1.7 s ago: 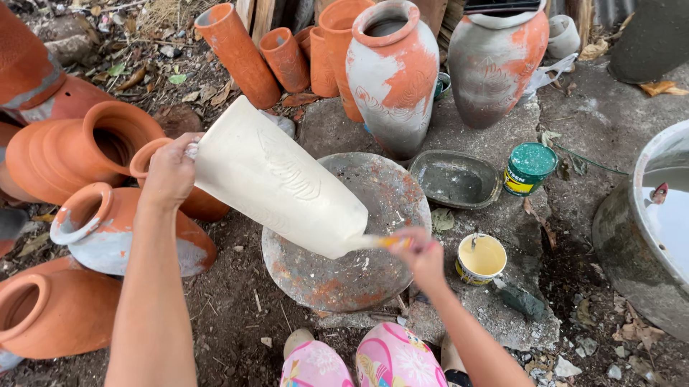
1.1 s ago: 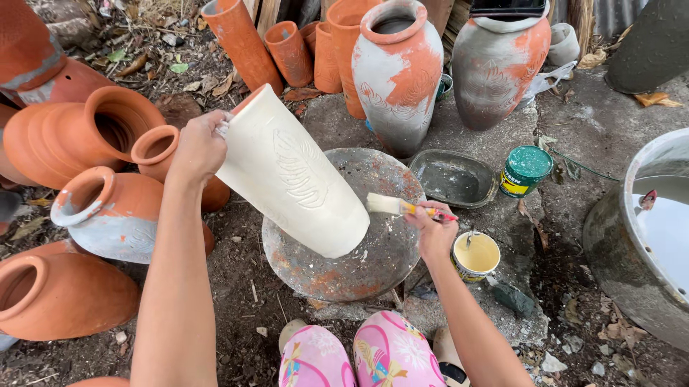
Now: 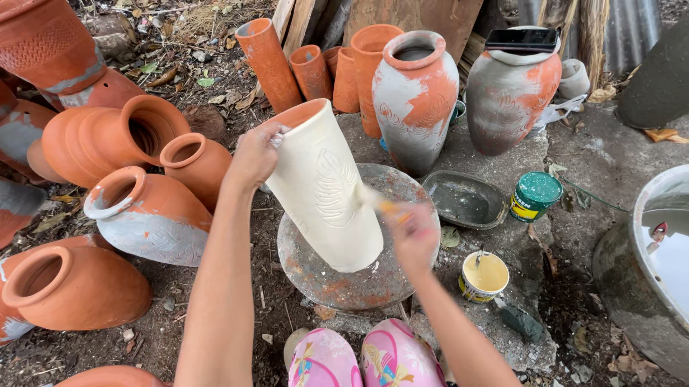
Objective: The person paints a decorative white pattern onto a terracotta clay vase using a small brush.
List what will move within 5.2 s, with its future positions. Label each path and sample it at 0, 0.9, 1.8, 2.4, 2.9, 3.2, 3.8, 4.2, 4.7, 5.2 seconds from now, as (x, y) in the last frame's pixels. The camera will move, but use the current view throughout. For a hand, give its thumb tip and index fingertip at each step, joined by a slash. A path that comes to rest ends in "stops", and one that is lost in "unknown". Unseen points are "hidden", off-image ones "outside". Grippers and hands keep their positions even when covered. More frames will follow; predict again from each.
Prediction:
tall white-painted terracotta vase: (322, 188) (321, 183) (312, 189) (312, 192) (316, 190) (317, 187) (312, 187) (313, 186) (329, 193) (339, 177)
paintbrush with yellow and red handle: (390, 209) (400, 150) (361, 150) (388, 141) (397, 164) (317, 262) (405, 214) (411, 233) (427, 217) (419, 176)
left hand: (274, 139)/(287, 130) (277, 142)/(292, 133) (256, 152)/(268, 148) (252, 155)/(268, 148) (260, 147)/(273, 142) (261, 146)/(272, 138) (253, 149)/(264, 143) (252, 155)/(264, 143) (288, 221)/(309, 207) (335, 139)/(347, 122)
right hand: (389, 218)/(392, 213) (398, 157)/(408, 152) (353, 159)/(358, 153) (378, 152)/(387, 145) (397, 168)/(405, 160) (322, 271)/(308, 263) (412, 205)/(421, 202) (418, 221)/(424, 218) (442, 215)/(447, 208) (437, 177)/(448, 174)

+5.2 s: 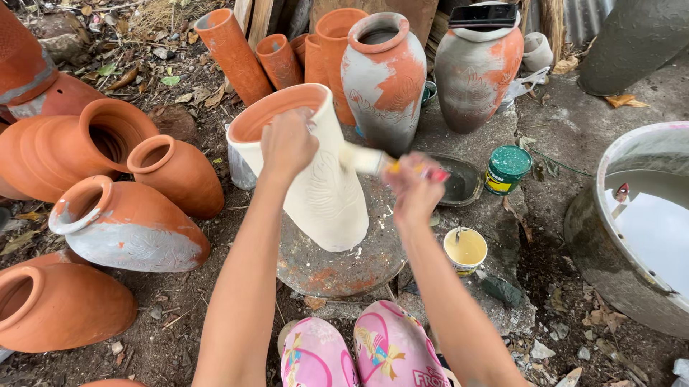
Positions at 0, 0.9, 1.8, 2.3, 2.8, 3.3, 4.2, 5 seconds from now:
tall white-painted terracotta vase: (310, 174) (299, 173) (340, 186) (306, 176) (297, 178) (307, 174) (308, 165) (308, 156)
paintbrush with yellow and red handle: (392, 167) (479, 227) (509, 263) (486, 235) (400, 227) (387, 202) (391, 232) (362, 253)
left hand: (302, 135)/(313, 117) (241, 168)/(254, 154) (344, 220)/(356, 201) (286, 130)/(291, 126) (268, 126)/(275, 120) (289, 120)/(295, 117) (268, 131)/(272, 114) (277, 107)/(275, 101)
right hand: (409, 166)/(420, 162) (481, 226)/(488, 226) (513, 254)/(518, 261) (501, 229)/(497, 231) (404, 214)/(412, 216) (398, 195)/(406, 197) (390, 238)/(392, 235) (370, 261)/(364, 256)

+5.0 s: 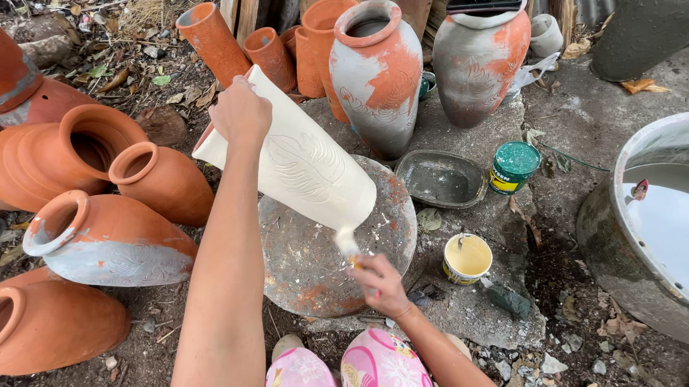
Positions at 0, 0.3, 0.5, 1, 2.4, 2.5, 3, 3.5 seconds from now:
tall white-painted terracotta vase: (291, 154) (294, 151) (296, 149) (297, 154) (297, 174) (308, 182) (327, 187) (303, 175)
paintbrush with yellow and red handle: (355, 261) (405, 210) (358, 259) (371, 256) (513, 236) (515, 244) (514, 251) (520, 250)
left hand: (251, 100)/(249, 93) (252, 98)/(249, 88) (258, 92)/(254, 85) (264, 97)/(263, 65) (255, 182)/(273, 169) (270, 213)/(290, 200) (346, 250)/(360, 222) (293, 158)/(308, 146)
right hand: (364, 269)/(356, 265) (401, 229)/(399, 225) (370, 269)/(358, 267) (377, 269)/(360, 264) (489, 221)/(478, 212) (485, 238)/(477, 229) (481, 258)/(481, 257) (482, 255)/(486, 256)

